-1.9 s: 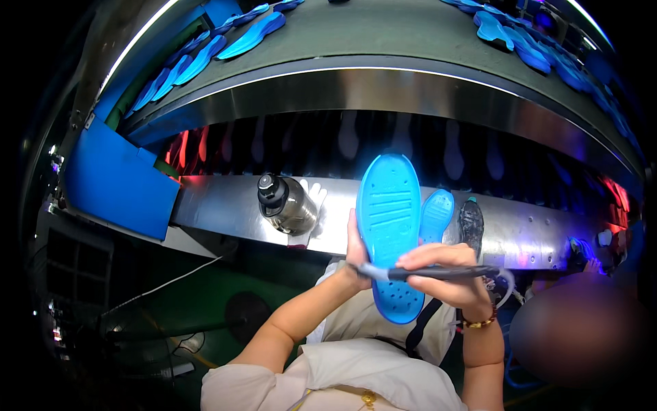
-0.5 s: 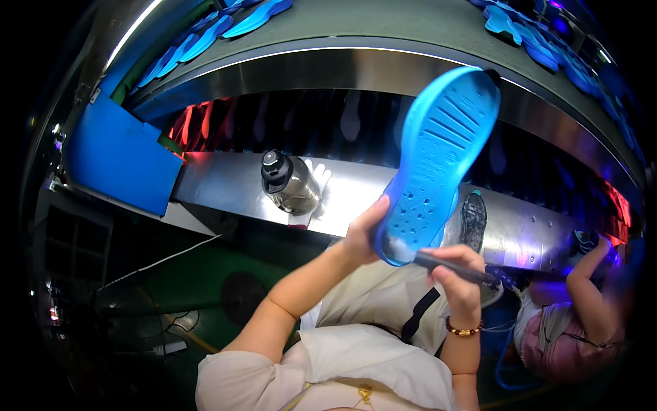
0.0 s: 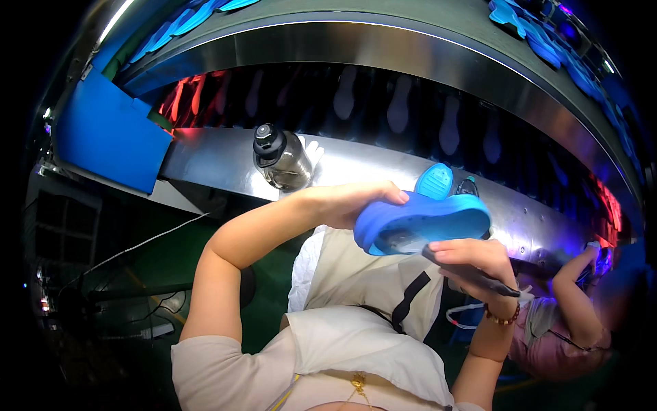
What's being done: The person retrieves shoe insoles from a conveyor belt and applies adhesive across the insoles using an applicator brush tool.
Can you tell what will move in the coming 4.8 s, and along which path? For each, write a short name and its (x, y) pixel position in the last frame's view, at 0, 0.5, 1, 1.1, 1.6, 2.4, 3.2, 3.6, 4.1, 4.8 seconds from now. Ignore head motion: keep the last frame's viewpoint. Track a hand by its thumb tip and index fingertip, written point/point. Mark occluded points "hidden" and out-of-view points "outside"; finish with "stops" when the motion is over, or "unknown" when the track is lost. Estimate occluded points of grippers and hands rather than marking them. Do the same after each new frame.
black applicator brush with tube: (457, 266) (466, 267) (448, 239) (449, 228) (424, 275) (423, 270) (414, 299) (441, 279) (466, 263) (489, 248)
blue shoe sole: (423, 224) (402, 216) (392, 206) (395, 208) (381, 190) (405, 158) (427, 180) (413, 237) (410, 218) outside
left hand: (406, 197)/(415, 213) (367, 179)/(388, 198) (354, 158)/(411, 170) (360, 161)/(415, 174) (333, 146)/(397, 150) (359, 164)/(403, 161) (379, 160)/(414, 172) (407, 208)/(413, 223) (390, 194)/(410, 206) (274, 5)/outside
right hand: (443, 276)/(441, 262) (447, 276)/(448, 260) (437, 240)/(438, 228) (433, 231)/(435, 220) (412, 265)/(412, 253) (410, 267)/(413, 253) (404, 294)/(403, 284) (429, 287)/(422, 277) (452, 273)/(449, 254) (489, 246)/(487, 234)

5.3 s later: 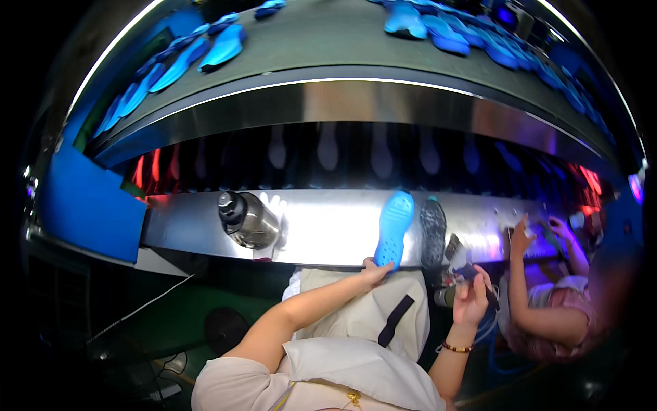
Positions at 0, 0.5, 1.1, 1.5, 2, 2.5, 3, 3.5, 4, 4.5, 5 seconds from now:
black applicator brush with tube: (472, 274) (471, 283) (419, 235) (391, 237) (410, 246) (414, 276) (415, 304) (410, 274) (404, 304) (424, 292) (447, 280)
blue shoe sole: (393, 230) (372, 232) (372, 254) (375, 250) (372, 258) (361, 244) (327, 224) (345, 203) (401, 243) (385, 268) (369, 256)
left hand: (391, 263)/(368, 258) (337, 262)/(358, 257) (327, 227)/(387, 236) (336, 227)/(379, 229) (328, 225)/(382, 231) (311, 214)/(379, 216) (268, 207)/(344, 187) (297, 202)/(358, 189) (359, 237)/(386, 238) (358, 250)/(379, 258) (322, 228)/(350, 239)
right hand: (479, 276)/(475, 267) (473, 286)/(470, 269) (411, 234)/(408, 223) (380, 230)/(381, 222) (392, 249)/(389, 236) (398, 288)/(394, 274) (400, 306)/(397, 295) (408, 278)/(402, 268) (393, 311)/(387, 298) (415, 305)/(404, 294) (427, 292)/(420, 278)

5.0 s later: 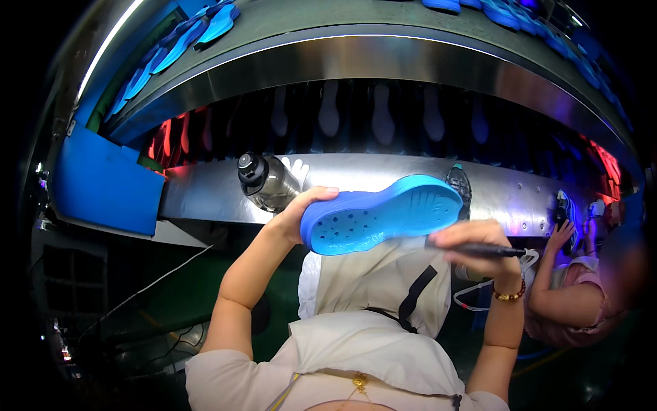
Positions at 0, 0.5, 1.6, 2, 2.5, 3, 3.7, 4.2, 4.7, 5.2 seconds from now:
black applicator brush with tube: (464, 248) (437, 234) (429, 202) hidden hidden hidden (442, 245) (445, 246) (445, 268) (474, 260)
blue shoe sole: (382, 216) (378, 214) (389, 179) (383, 174) (371, 155) (390, 176) (402, 161) (410, 140) (438, 207) (418, 229)
left hand: (333, 187)/(363, 200) (339, 174)/(394, 178) (348, 157)/(402, 155) (342, 161)/(402, 154) (328, 149)/(390, 139) (334, 156)/(401, 146) (354, 177)/(403, 163) (351, 160)/(398, 148) (403, 183)/(424, 193) (405, 208)/(411, 220)
right hand: (442, 259)/(436, 243) (424, 238)/(421, 225) (409, 230)/(407, 205) (392, 227)/(389, 205) (391, 217)/(386, 201) (424, 236)/(419, 224) (441, 250)/(436, 233) (439, 254)/(441, 238) (436, 274)/(429, 265) (463, 266)/(457, 254)

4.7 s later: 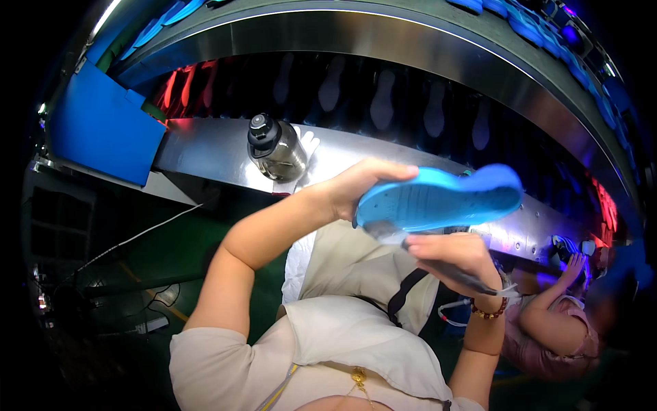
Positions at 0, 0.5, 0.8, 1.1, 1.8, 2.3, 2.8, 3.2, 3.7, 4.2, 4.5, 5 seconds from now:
black applicator brush with tube: (436, 259) (464, 258) (462, 241) (474, 232) (499, 124) (487, 116) (492, 121) (492, 124) (489, 123) (487, 121) (485, 120) (504, 167)
blue shoe sole: (438, 199) (415, 217) (427, 203) (413, 181) outside stops
blue shoe sole: hidden hidden outside outside outside outside outside outside outside (528, 27) (543, 44) (476, 30)
blue shoe sole: hidden hidden hidden outside outside outside outside outside (514, 14) (556, 48) (570, 66) (566, 63)
blue shoe sole: hidden hidden hidden (514, 17) (514, 17) (514, 17) (514, 17) (514, 17) (514, 17) (581, 81) (598, 104) (597, 103)
left hand: (410, 168)/(426, 183) (408, 193)/(409, 208) (402, 177)/(422, 188) (382, 167)/(404, 173) outside outside (452, 8)/outside (447, 1)/outside (490, 18)/(501, 16) (540, 57)/(545, 54) (557, 80)/(551, 66) (442, 39)/(434, 28)
right hand: (426, 263)/(422, 252) (452, 262)/(449, 249) (452, 247)/(446, 232) (462, 217)/(458, 207) (487, 113)/(527, 86) (481, 111)/(516, 88) (483, 114)/(519, 92) (480, 115)/(517, 92) (477, 112)/(512, 89) unknown

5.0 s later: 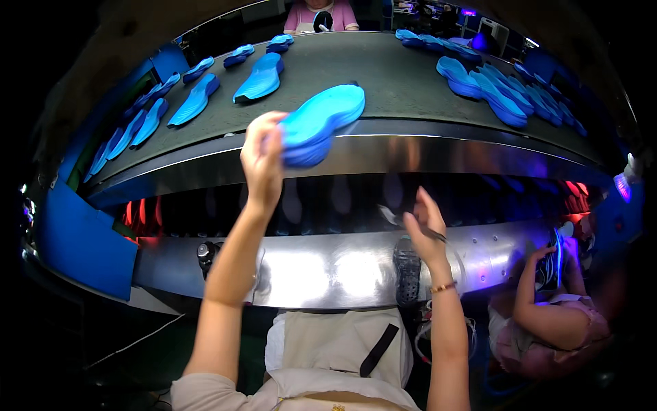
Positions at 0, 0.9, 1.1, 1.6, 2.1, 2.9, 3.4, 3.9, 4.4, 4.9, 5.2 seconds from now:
black applicator brush with tube: (416, 226) (384, 270) (361, 275) (379, 288) (375, 318) (382, 337) (378, 334) (378, 309) (373, 320) (363, 304) (350, 313)
blue shoe sole: (318, 123) (341, 299) (347, 296) (336, 300) (330, 287) (292, 261) (297, 256) (299, 258) (291, 258) (315, 230) (309, 224)
left hand: (288, 153)/(288, 137) (307, 277)/(358, 281) (310, 278)/(353, 275) (299, 272)/(352, 277) (288, 267)/(347, 266) (240, 259)/(305, 239) (246, 252)/(310, 234) (250, 249)/(305, 234) (246, 250)/(298, 232) (281, 263)/(313, 244) (277, 259)/(313, 240)
right hand: (421, 224)/(421, 212) (375, 268)/(372, 260) (352, 274)/(351, 266) (356, 300)/(353, 287) (358, 327)/(352, 317) (368, 338)/(363, 327) (367, 337)/(362, 327) (356, 323)/(351, 312) (353, 330)/(347, 319) (344, 304)/(340, 291) (332, 318)/(328, 308)

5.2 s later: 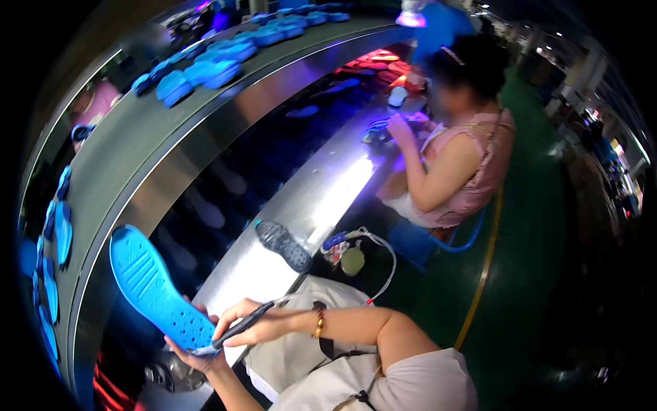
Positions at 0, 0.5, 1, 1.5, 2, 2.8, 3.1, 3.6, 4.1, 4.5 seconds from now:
black applicator brush with tube: (238, 328) (262, 321) (285, 318) (300, 325) (283, 350) (264, 321) (263, 346) (254, 333) (293, 336) (287, 306)
blue shoe sole: (160, 293) (219, 276) (247, 326) (224, 333) (221, 328) (185, 329) (182, 305) (170, 298) (241, 328) (239, 329)
left hand: (167, 337)/(175, 301) (196, 314)/(219, 290) (216, 327)/(241, 320) (179, 341)/(209, 324) (185, 339)/(204, 301) (152, 350)/(169, 304) (179, 340)/(186, 307) (164, 341)/(173, 310) (208, 327)/(235, 316) (212, 329)/(236, 321)
right hand: (230, 344)/(221, 339) (264, 333)/(248, 329) (287, 336)/(272, 339) (299, 334)/(282, 331) (270, 348)/(260, 349) (267, 329)/(253, 324) (261, 351)/(246, 345) (259, 349)/(244, 347) (289, 345)/(275, 352) (289, 316)/(273, 317)

